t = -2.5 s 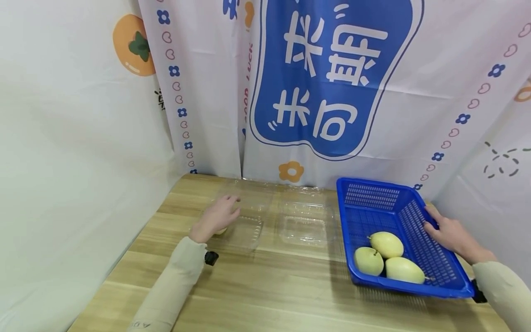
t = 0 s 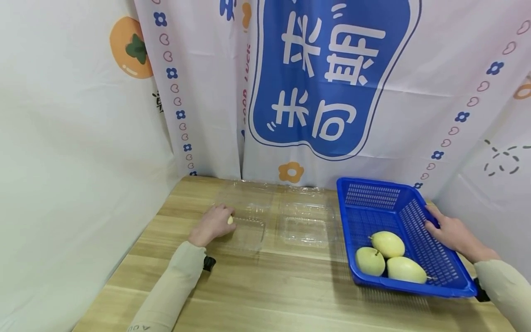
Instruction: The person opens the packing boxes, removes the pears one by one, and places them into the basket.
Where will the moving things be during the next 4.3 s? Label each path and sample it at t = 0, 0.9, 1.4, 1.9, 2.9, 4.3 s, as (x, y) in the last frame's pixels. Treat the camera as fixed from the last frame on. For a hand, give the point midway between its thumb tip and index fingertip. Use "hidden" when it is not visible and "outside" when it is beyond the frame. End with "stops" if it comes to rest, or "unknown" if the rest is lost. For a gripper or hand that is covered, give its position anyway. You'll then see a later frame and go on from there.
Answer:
pale yellow pear: (222, 223) (233, 215) (251, 205) (278, 203) (339, 206) (372, 211)
left hand: (229, 220) (239, 214) (256, 205) (283, 204) (342, 209) (375, 211)

